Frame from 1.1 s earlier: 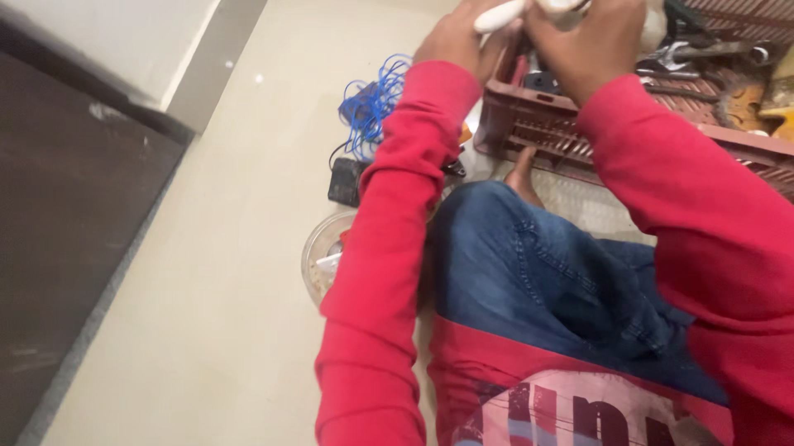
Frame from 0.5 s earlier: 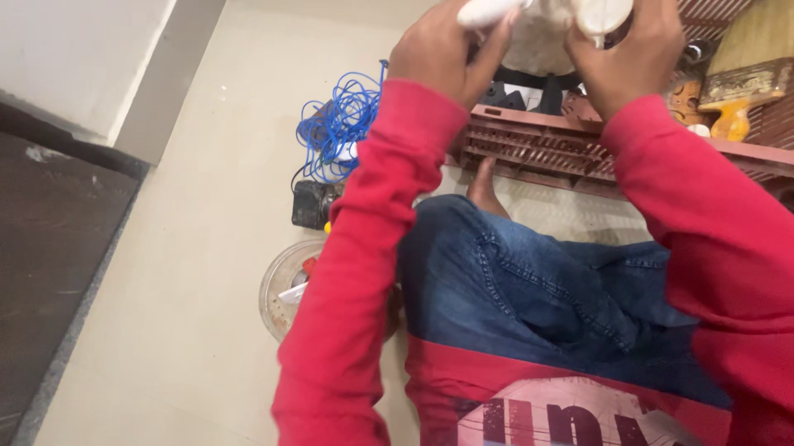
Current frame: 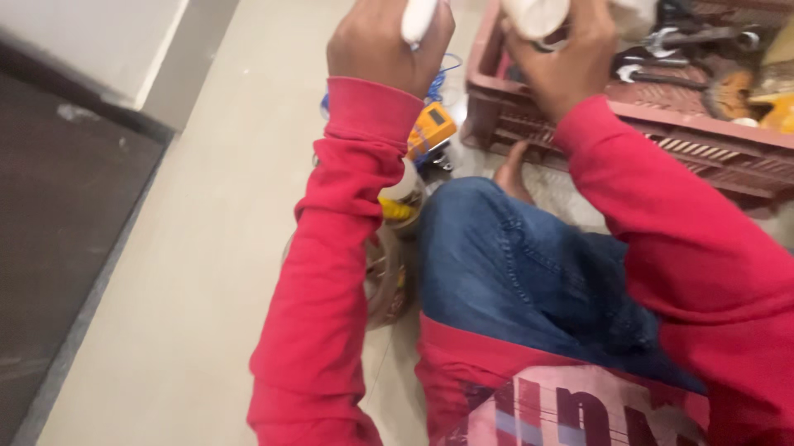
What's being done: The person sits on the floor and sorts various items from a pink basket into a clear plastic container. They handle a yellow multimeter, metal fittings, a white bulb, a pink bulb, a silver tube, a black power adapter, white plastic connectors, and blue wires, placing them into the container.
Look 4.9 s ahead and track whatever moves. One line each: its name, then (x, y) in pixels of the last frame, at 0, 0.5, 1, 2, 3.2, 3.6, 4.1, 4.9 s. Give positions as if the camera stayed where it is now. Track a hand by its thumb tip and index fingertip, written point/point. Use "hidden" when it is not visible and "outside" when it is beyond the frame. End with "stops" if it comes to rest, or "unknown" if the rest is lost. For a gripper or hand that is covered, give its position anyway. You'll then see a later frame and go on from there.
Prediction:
white toothbrush: (421, 15) (328, 86) (353, 120) (371, 105) stops
white glue bottle with nozzle: (537, 14) (415, 81) (419, 105) hidden (434, 103) stops
black metal try square: (593, 76) (593, 76) (593, 76) hidden hidden (691, 45) (666, 15) (670, 42)
left hand: (441, 7)/(422, 2) (334, 111)/(325, 68) (353, 139)/(353, 114) (466, 5)/(459, 3) (614, 107)/(610, 93) (702, 51)/(678, 36) outside/(664, 5) (675, 9)/(635, 39)
right hand: (516, 33)/(550, 8) (411, 110)/(417, 62) (418, 139)/(432, 82) (549, 41)/(558, 19) (723, 112)/(734, 91) (730, 96)/(740, 81) outside (727, 84)/(729, 67)

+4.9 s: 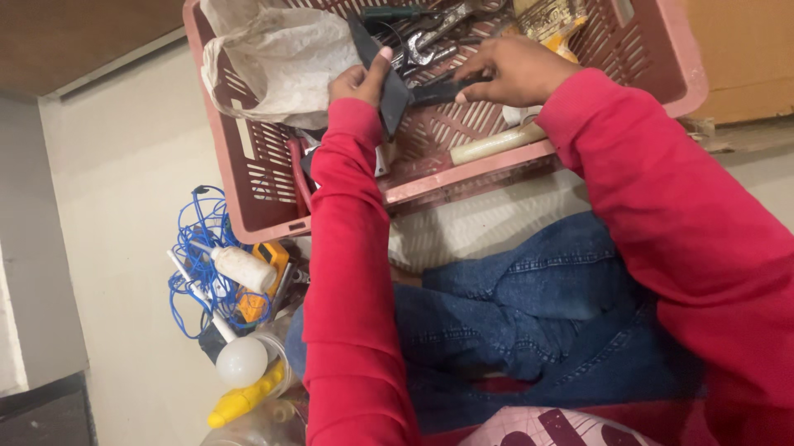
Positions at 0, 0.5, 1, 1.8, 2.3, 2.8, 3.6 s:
black metal try square: (399, 89) (395, 72) (141, 237) (185, 369) (219, 334) (168, 342) hidden
left hand: (385, 55)/(380, 89) (314, 53)/(364, 58) (122, 182)/(125, 151) (205, 359)/(188, 333) (215, 337)/(200, 324) (282, 186)/(279, 162) (384, 23)/outside
right hand: (465, 103)/(462, 80) (454, 81)/(460, 55) (234, 234)/(233, 202) (223, 361)/(215, 345) (222, 325)/(219, 310) (432, 55)/(442, 32) (433, 35)/outside

